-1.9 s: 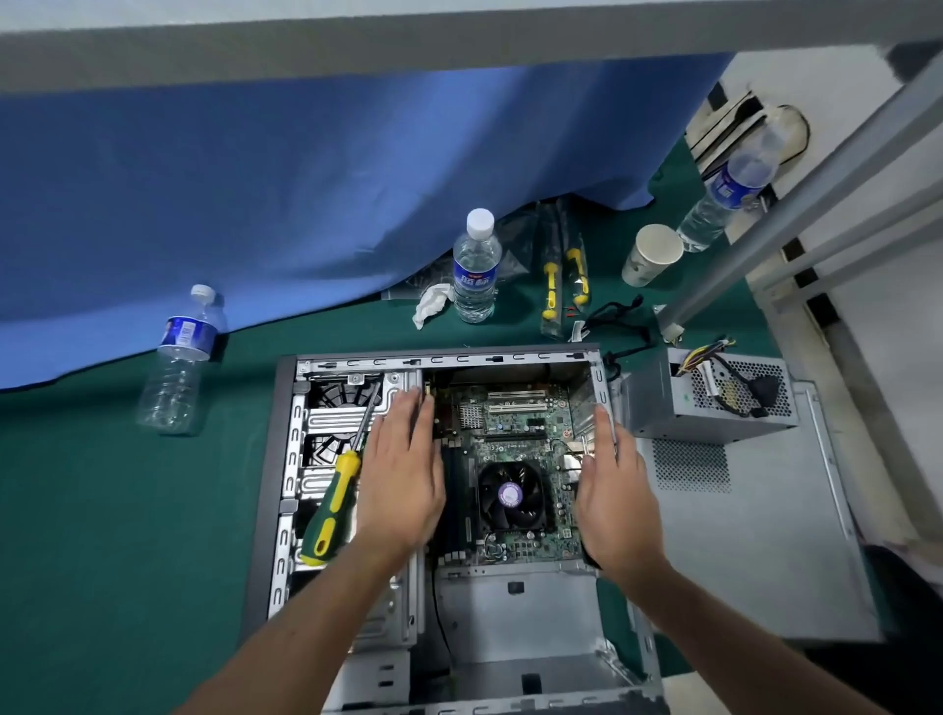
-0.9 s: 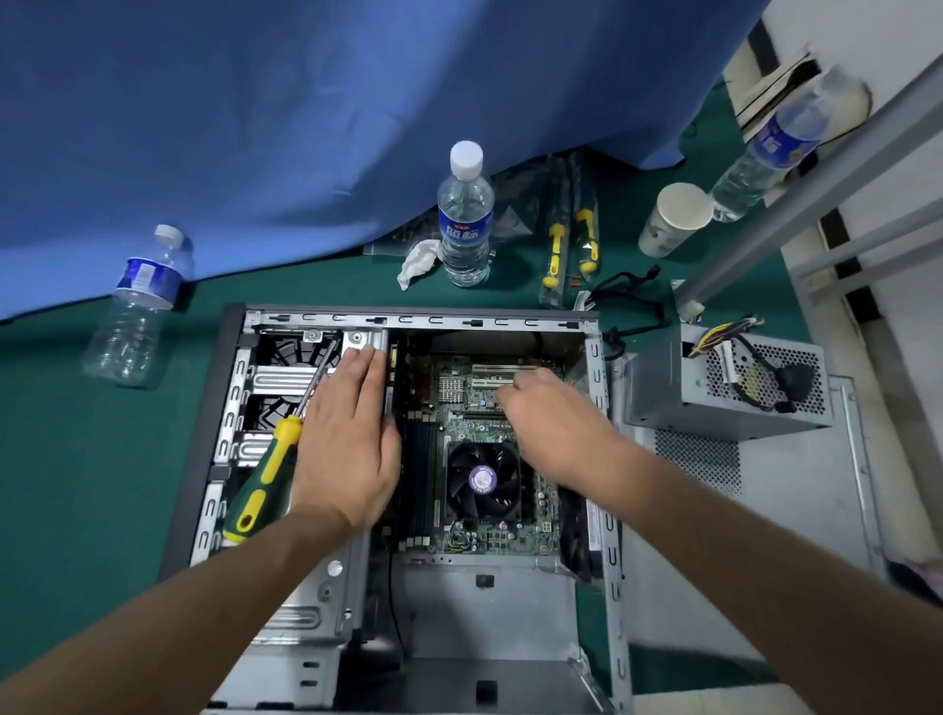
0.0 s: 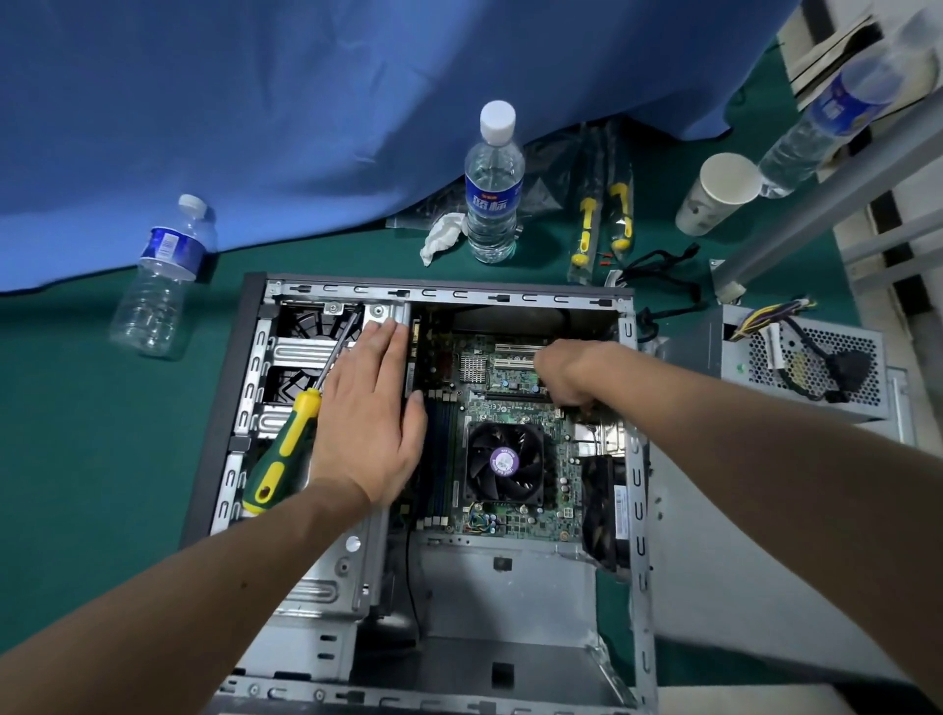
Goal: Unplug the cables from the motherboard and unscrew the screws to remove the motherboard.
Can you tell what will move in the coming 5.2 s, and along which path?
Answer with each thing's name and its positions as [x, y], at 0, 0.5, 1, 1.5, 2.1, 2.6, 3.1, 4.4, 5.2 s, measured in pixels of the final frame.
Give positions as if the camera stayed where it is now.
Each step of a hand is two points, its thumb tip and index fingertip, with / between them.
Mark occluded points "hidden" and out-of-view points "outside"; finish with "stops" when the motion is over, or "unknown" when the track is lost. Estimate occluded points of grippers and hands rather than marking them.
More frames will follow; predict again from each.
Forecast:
thin fan cable with white connector: [581, 429] [576, 432] [574, 437] [576, 440] [577, 438] [577, 439] [562, 434] hidden hidden
right hand: [565, 393]/[560, 386] [556, 393]/[550, 404] [565, 400]/[553, 407] [559, 395]/[554, 407] [570, 392]/[551, 402] [573, 394]/[557, 400] [560, 409]/[549, 420] [554, 339]/[569, 352] [549, 343]/[564, 353]

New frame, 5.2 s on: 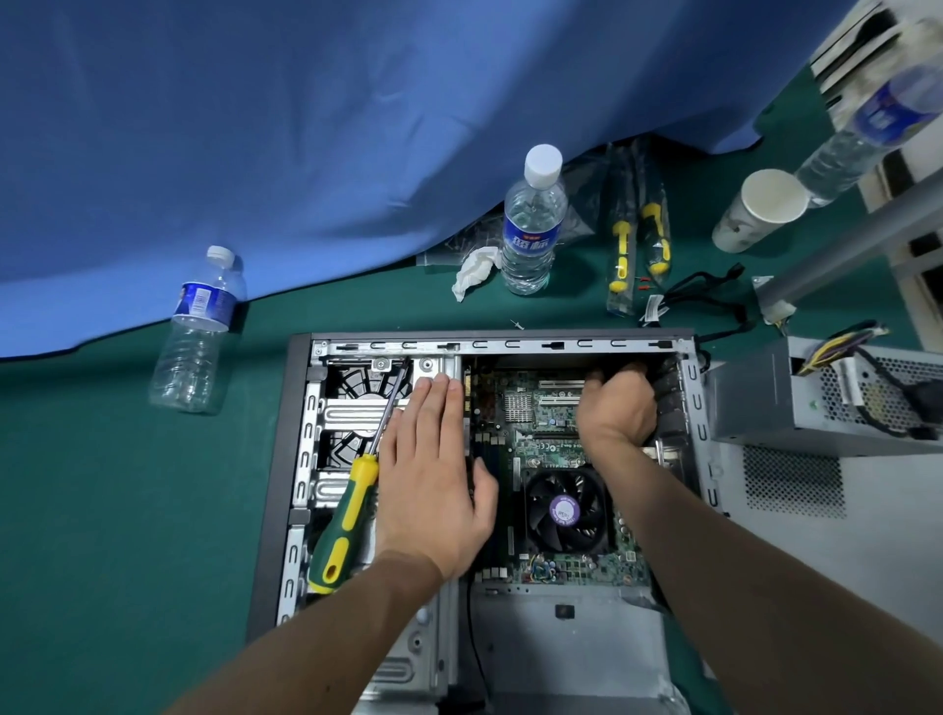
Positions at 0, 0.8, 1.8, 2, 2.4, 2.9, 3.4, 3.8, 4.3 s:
left hand: [478, 457]/[448, 386] [480, 459]/[449, 386] [533, 414]/[509, 393] [518, 395]/[488, 389] [497, 385]/[482, 385] [488, 376]/[458, 379] [487, 376]/[465, 377] [489, 378]/[467, 383] [488, 370]/[458, 376]
right hand: [594, 377]/[609, 387] [609, 387]/[622, 362] [606, 293]/[628, 347] stops

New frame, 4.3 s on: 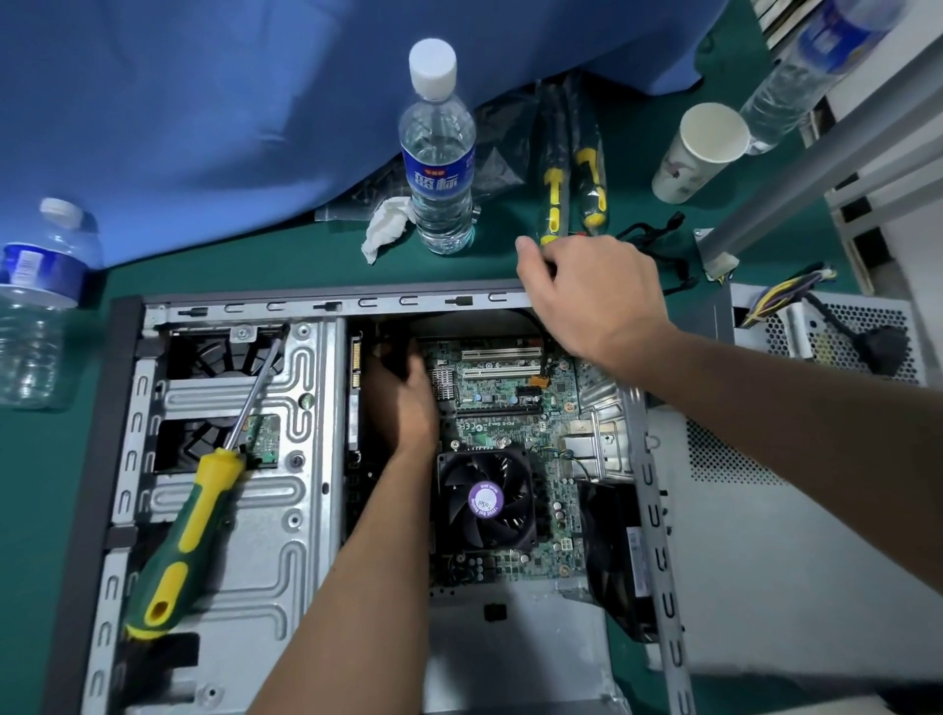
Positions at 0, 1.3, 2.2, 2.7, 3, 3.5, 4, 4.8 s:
black SATA cable with white label: [402, 646] [402, 646] [402, 646] [402, 646] [402, 646] [402, 646] [402, 646] [445, 412]
black cable with yellow connector: [393, 355] [392, 355] [438, 353] [421, 343] stops
left hand: [403, 341]/[371, 350] [399, 337]/[371, 347] [450, 354]/[441, 356] [408, 392]/[377, 363] [405, 385]/[385, 397] [397, 388]/[384, 389] [436, 362]/[423, 359] [536, 468]/[481, 400]

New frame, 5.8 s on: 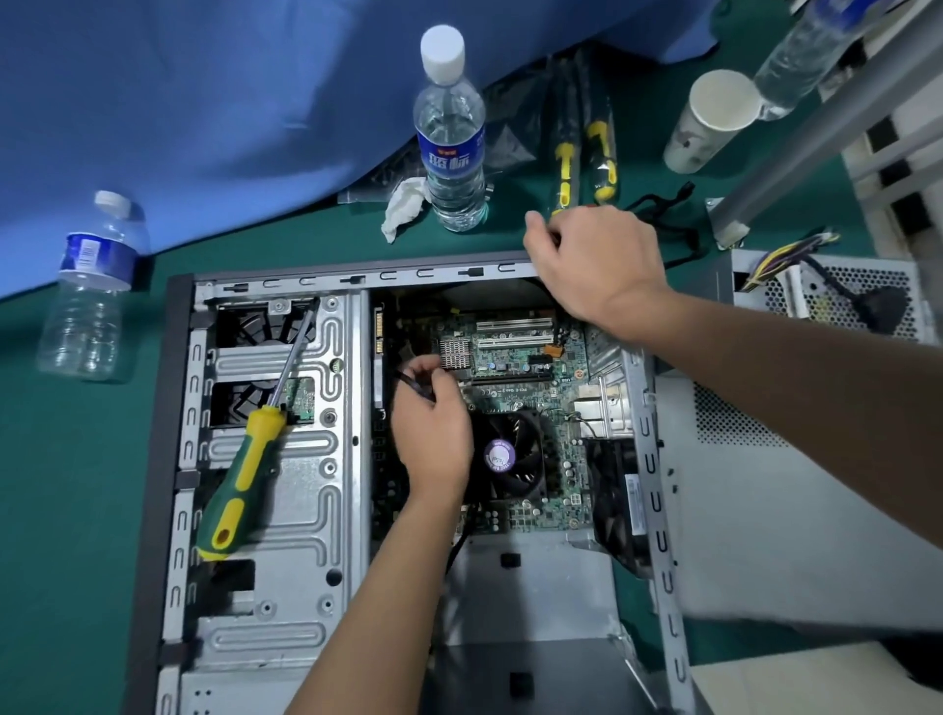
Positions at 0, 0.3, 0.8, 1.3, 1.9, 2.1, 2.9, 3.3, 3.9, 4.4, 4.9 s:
black SATA cable with white label: [420, 388] [408, 372] [408, 350] [394, 337] [388, 341] [392, 342] [422, 373] [465, 515] [574, 617] [581, 612] [600, 656]
left hand: [432, 373]/[446, 372] [414, 369]/[421, 387] [416, 349]/[412, 362] [391, 323]/[365, 334] [384, 319]/[361, 334] [387, 321]/[360, 329] [433, 351]/[426, 354] [476, 352]/[486, 366] [588, 642]/[566, 614] [503, 612]/[577, 573] [538, 608]/[565, 578]

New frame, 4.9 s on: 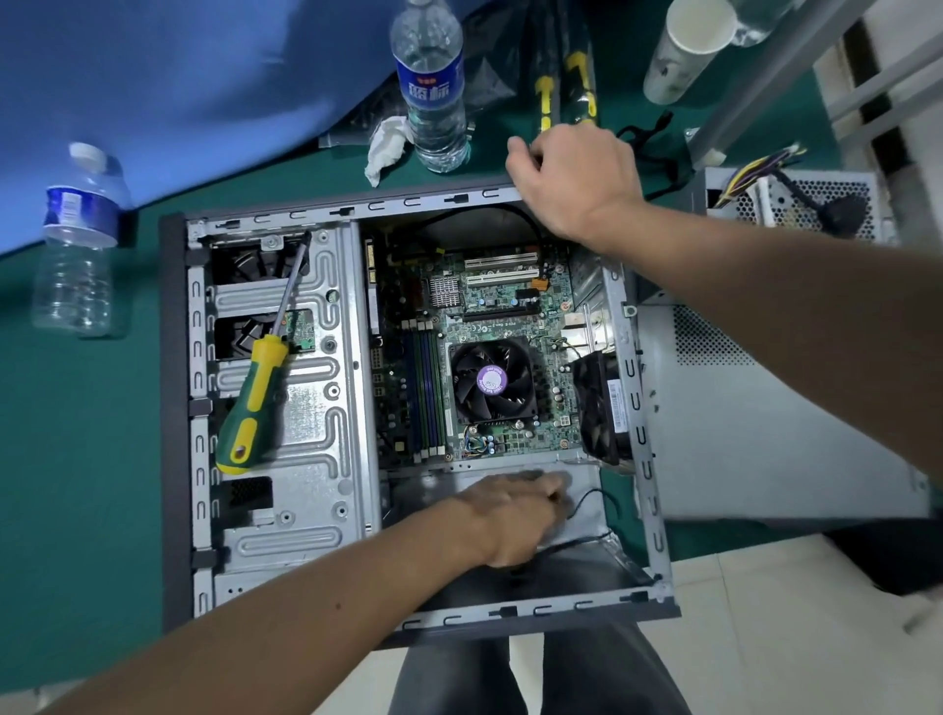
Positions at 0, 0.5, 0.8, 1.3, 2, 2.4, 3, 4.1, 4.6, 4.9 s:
black cable with orange connector: [495, 209] [495, 209] [495, 209] [495, 209] [495, 209] [495, 209] [495, 209] [495, 209] [503, 225] [506, 231]
left hand: [534, 514]/[558, 489] [376, 350]/[388, 296] [376, 342]/[369, 281] [377, 346]/[376, 291] [387, 352]/[380, 298] [389, 351]/[382, 297] [388, 350]/[381, 297] [388, 352]/[380, 300] [388, 355]/[378, 306] [384, 359]/[381, 311]
right hand: [512, 132]/[543, 188] [514, 135]/[546, 192] [517, 133]/[542, 186] [448, 474]/[435, 463] [420, 457]/[406, 446] [422, 456]/[408, 451] [413, 455]/[389, 429] [488, 327]/[473, 307] [476, 286]/[481, 247] [509, 294]/[486, 261]

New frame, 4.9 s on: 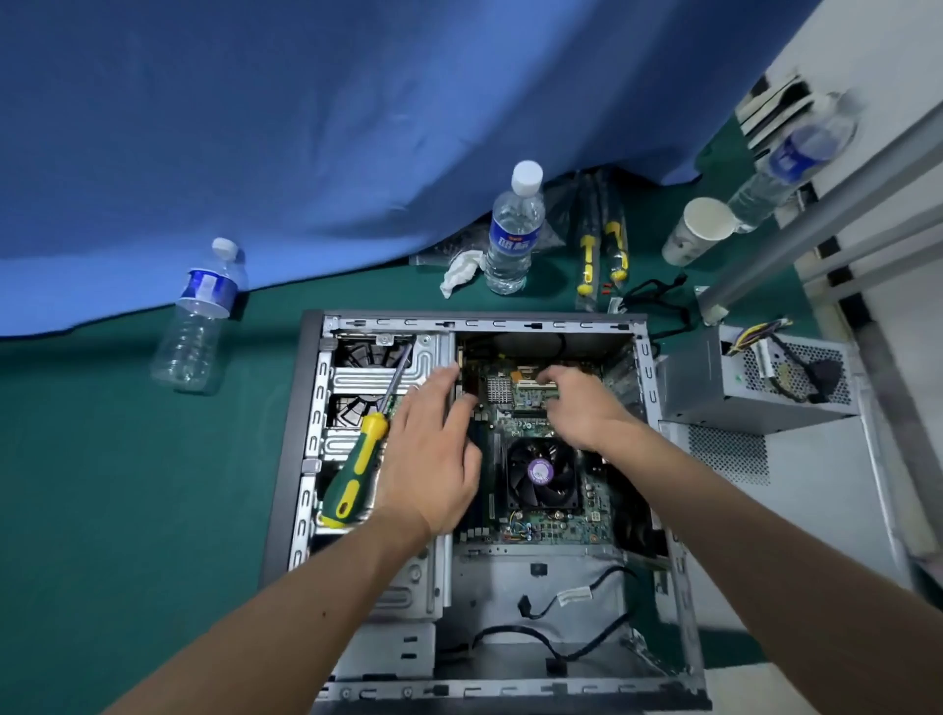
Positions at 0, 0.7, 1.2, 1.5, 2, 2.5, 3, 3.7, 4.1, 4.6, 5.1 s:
green and yellow screwdriver: [364, 448] [388, 437] [641, 348] [651, 341] [624, 342] [624, 346] [624, 345] [627, 346] [623, 353] [624, 354] [616, 354]
left hand: [464, 443]/[462, 403] [417, 437]/[401, 412] [473, 385]/[440, 345] [461, 386]/[437, 334] [458, 393]/[435, 342] stops
right hand: [560, 401]/[540, 371] [542, 457]/[535, 412] [658, 357]/[652, 333] [640, 336]/[640, 312] [619, 345]/[616, 329] [621, 343]/[618, 330] [621, 342]/[616, 329] [607, 338]/[623, 320] [614, 351]/[616, 333] [629, 337]/[605, 335] [640, 351]/[601, 332]

